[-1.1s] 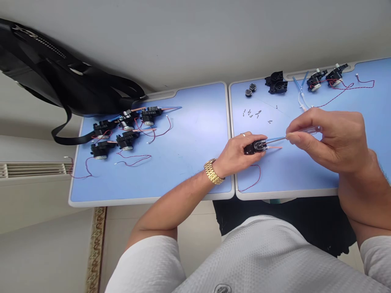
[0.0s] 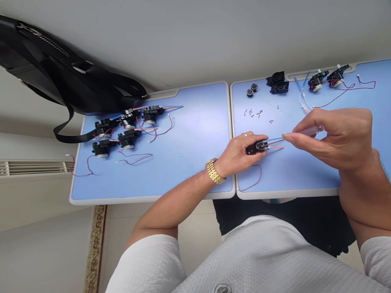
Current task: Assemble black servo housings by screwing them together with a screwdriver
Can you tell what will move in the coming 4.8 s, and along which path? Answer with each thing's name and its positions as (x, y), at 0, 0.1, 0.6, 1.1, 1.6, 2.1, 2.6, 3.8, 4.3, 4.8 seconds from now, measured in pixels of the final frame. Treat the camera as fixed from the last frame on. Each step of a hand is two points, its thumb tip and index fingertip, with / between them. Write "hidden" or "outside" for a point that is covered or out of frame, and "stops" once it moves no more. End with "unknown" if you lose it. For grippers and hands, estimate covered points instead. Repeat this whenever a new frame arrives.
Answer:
clear-handled screwdriver with red collar: (296, 135) (296, 136) (295, 136) (295, 143) (294, 144) (294, 141) (293, 136) stops
right hand: (282, 134)/(298, 141) (281, 135)/(299, 142) (286, 136)/(292, 144) (284, 145)/(286, 146) (280, 146)/(298, 147) (284, 141)/(290, 145) (287, 139)/(286, 141) (288, 138)/(284, 137) (284, 139)/(296, 140) (284, 134)/(300, 139)

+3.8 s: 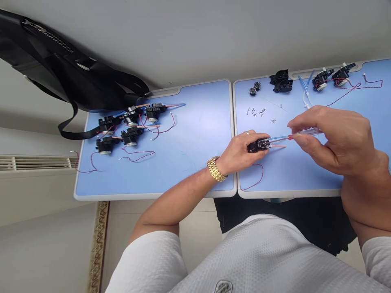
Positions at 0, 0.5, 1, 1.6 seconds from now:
right hand: (291, 137)/(288, 136) (287, 138)/(299, 140) stops

